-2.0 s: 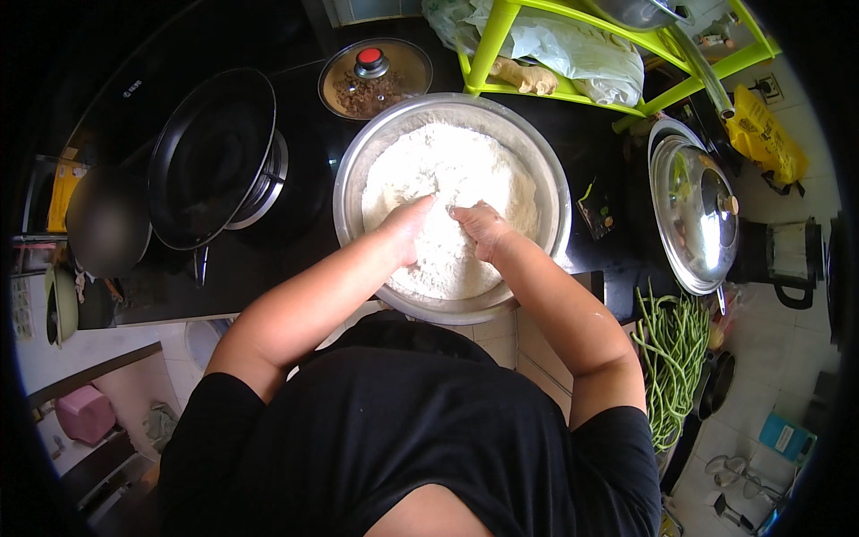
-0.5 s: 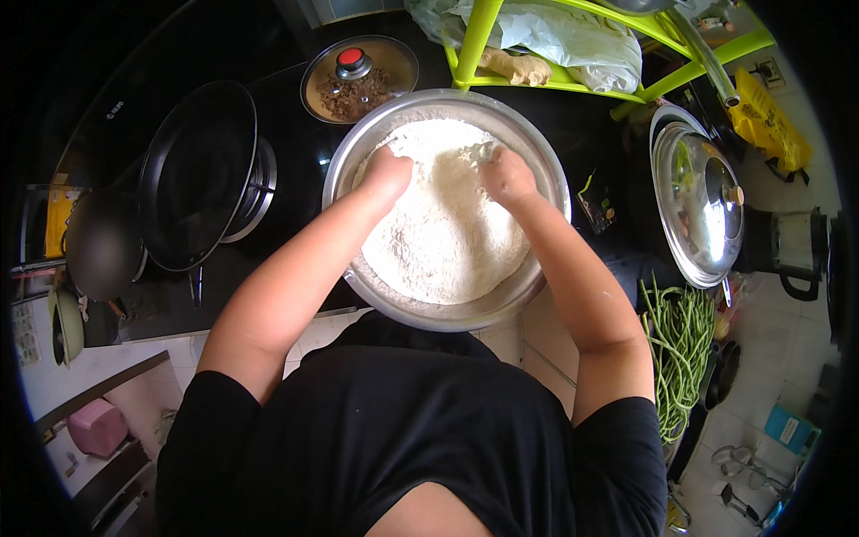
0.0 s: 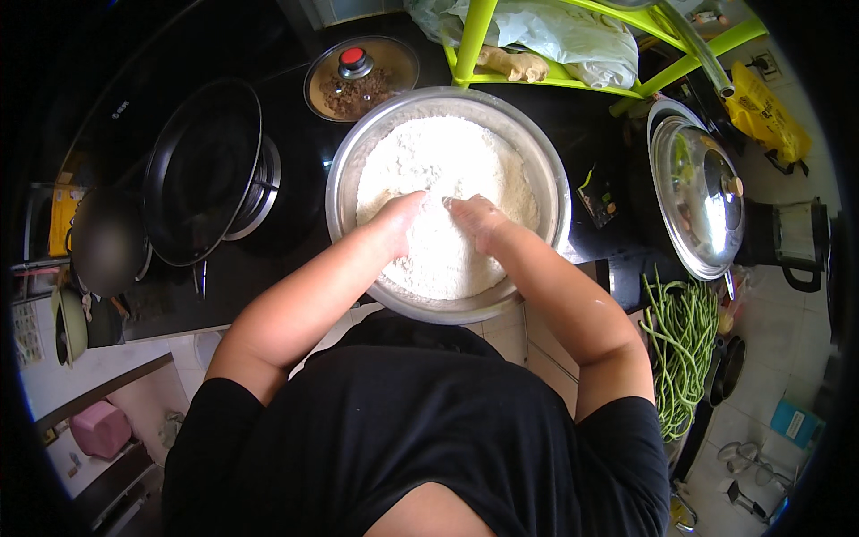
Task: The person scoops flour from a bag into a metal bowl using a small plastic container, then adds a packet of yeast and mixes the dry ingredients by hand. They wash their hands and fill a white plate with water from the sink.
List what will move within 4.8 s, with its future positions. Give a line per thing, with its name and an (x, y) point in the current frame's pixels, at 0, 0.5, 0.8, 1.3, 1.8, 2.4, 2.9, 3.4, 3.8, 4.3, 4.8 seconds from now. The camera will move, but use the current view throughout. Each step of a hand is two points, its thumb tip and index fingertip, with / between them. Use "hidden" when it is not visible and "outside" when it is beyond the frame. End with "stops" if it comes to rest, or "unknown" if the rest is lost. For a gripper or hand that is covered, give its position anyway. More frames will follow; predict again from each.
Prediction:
left hand: (426, 190)/(441, 200) (423, 156)/(422, 148) (426, 153)/(426, 152) (420, 163)/(422, 161) (422, 193)/(435, 204) (412, 145)/(424, 144) (425, 159)/(438, 168) (410, 195)/(421, 206) (433, 201)/(451, 210) (417, 161)/(422, 161) (422, 170)/(427, 160)
right hand: (446, 201)/(454, 206) (461, 156)/(469, 157) (452, 150)/(464, 153) (464, 169)/(465, 167) (461, 194)/(462, 204) (460, 149)/(470, 149) (436, 169)/(448, 174) (502, 186)/(501, 191) (446, 208)/(449, 214) (480, 160)/(495, 159) (448, 184)/(458, 180)

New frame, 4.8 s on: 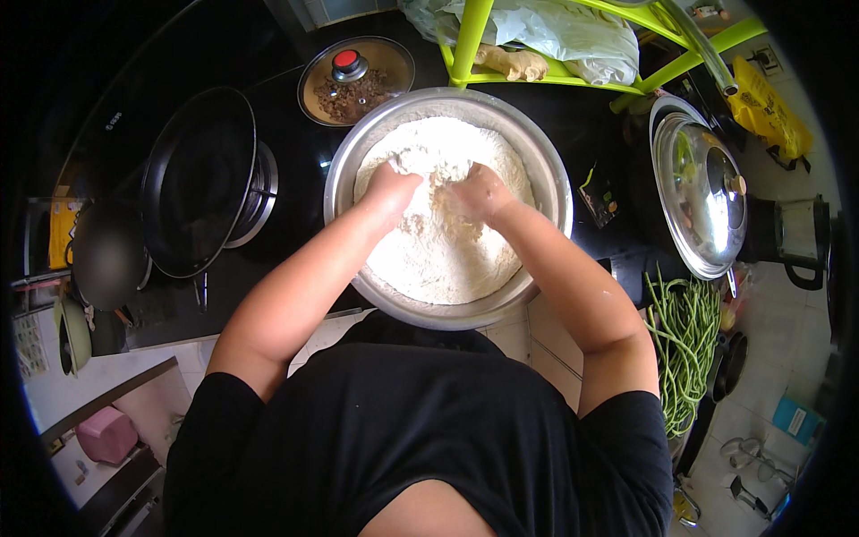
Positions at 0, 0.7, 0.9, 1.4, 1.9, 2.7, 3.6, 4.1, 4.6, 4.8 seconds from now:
left hand: (422, 173)/(426, 162) (433, 174)/(434, 175) (428, 172)/(430, 164) (428, 208)/(443, 217) (428, 167)/(440, 161) (438, 230)/(444, 202) (448, 199)/(470, 189) (452, 201)/(452, 189) (445, 231)/(445, 217) (448, 241)/(450, 229)
right hand: (448, 187)/(458, 182) (438, 180)/(445, 173) (472, 178)/(480, 171) (459, 208)/(461, 218) (473, 174)/(470, 167) (465, 238)/(453, 208) (486, 268)/(473, 217) (541, 221)/(537, 194) (593, 216)/(591, 217) (606, 213)/(604, 212)

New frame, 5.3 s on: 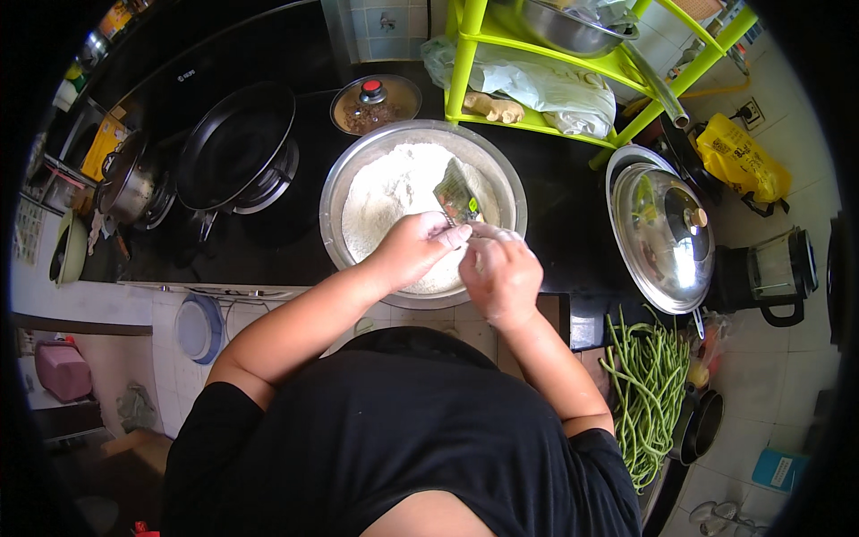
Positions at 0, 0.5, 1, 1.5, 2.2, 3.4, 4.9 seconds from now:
black foil yeast packet: (458, 196) (438, 193) (453, 222) (460, 226) (459, 223) (461, 226) (465, 241)
left hand: (459, 230)/(463, 234) (405, 221)/(411, 230) (395, 242)/(392, 250) (408, 240)/(400, 255) (411, 236)/(404, 247) (407, 240)/(388, 250) (409, 258)/(400, 253)
right hand: (478, 247)/(480, 241) (501, 245)/(503, 226) (497, 272)/(499, 269) (503, 274)/(503, 272) (500, 270)/(502, 270) (499, 277)/(502, 272) (501, 281)/(503, 277)

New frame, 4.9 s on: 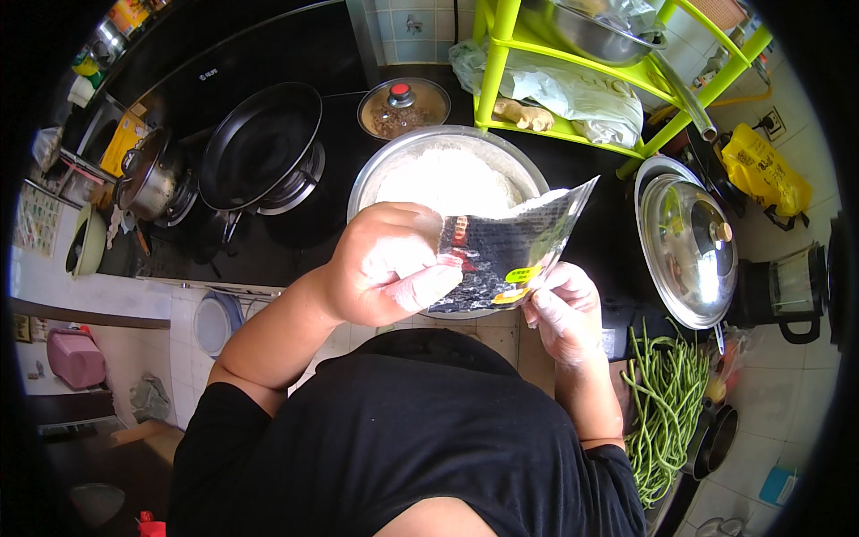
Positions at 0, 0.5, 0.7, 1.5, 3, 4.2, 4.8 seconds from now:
black foil yeast packet: (503, 255) (504, 257) (504, 257) (488, 221) (514, 233) (584, 265) (584, 265)
left hand: (449, 272)/(440, 266) (448, 276)/(441, 269) (448, 276)/(440, 271) (457, 233)/(439, 246) (454, 251)/(448, 226) (421, 297)/(425, 270) (428, 345)/(451, 352)
right hand: (536, 296)/(538, 292) (535, 295)/(538, 291) (536, 295)/(538, 291) (533, 259)/(530, 265) (540, 268)/(543, 268) (591, 331)/(586, 322) (606, 460)/(601, 459)

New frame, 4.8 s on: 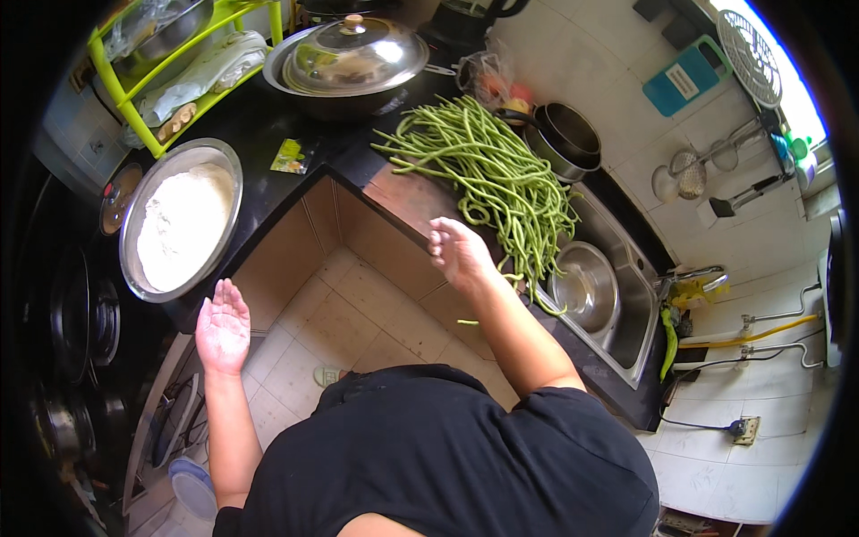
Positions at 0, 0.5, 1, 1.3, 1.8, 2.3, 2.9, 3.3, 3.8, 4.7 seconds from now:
small stainless steel basin: (581, 286) (581, 286) (581, 286) (581, 286) (581, 286) (581, 286) (581, 286) (581, 286) (585, 288) (606, 287)
left hand: (210, 298)/(222, 283) (478, 313)/(499, 308) (600, 281)/(612, 290) (619, 278)/(625, 288) (618, 299)/(608, 291) (605, 319)/(602, 314) (614, 313)/(614, 302) (605, 290)/(607, 294) (562, 262)/(562, 251) (600, 269)/(599, 266)
right hand: (442, 220)/(438, 227) (619, 307)/(615, 308) (662, 289)/(666, 282) (649, 299)/(655, 294) (629, 299)/(621, 291) (609, 301)/(603, 296) (606, 298)/(601, 293) (609, 291)/(604, 290) (605, 316)/(610, 317) (608, 322)/(604, 322)

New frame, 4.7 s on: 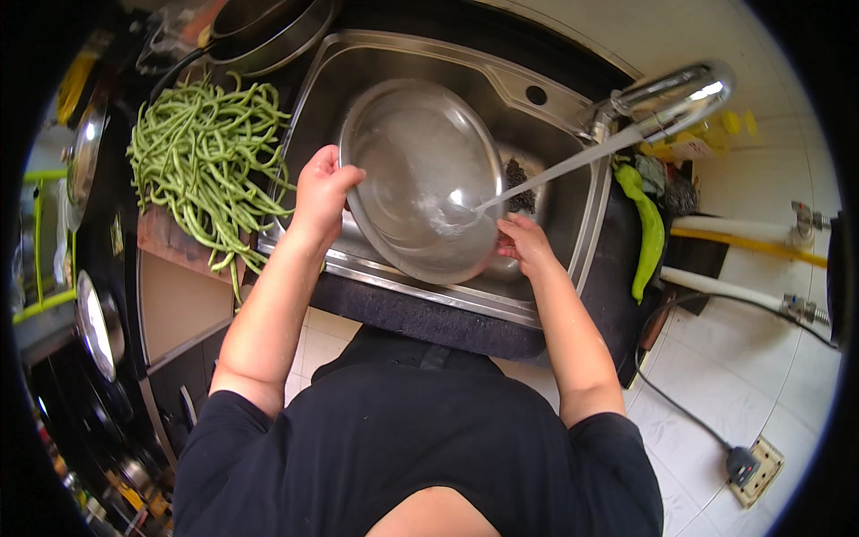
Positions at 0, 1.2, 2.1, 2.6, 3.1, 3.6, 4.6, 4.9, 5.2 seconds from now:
small stainless steel basin: (421, 181) (436, 191) (454, 191) (454, 191) (454, 191) (454, 191) (454, 191) (454, 191) hidden
left hand: (361, 169)/(350, 169) (359, 182)/(354, 177) (491, 285)/(524, 250) (506, 421)/(539, 411) (539, 502)/(569, 495) (563, 496)/(578, 494) outside outside outside
right hand: (501, 218)/(499, 219) (522, 226)/(515, 221) (524, 339)/(570, 311) (564, 503)/(570, 496) outside outside outside outside outside

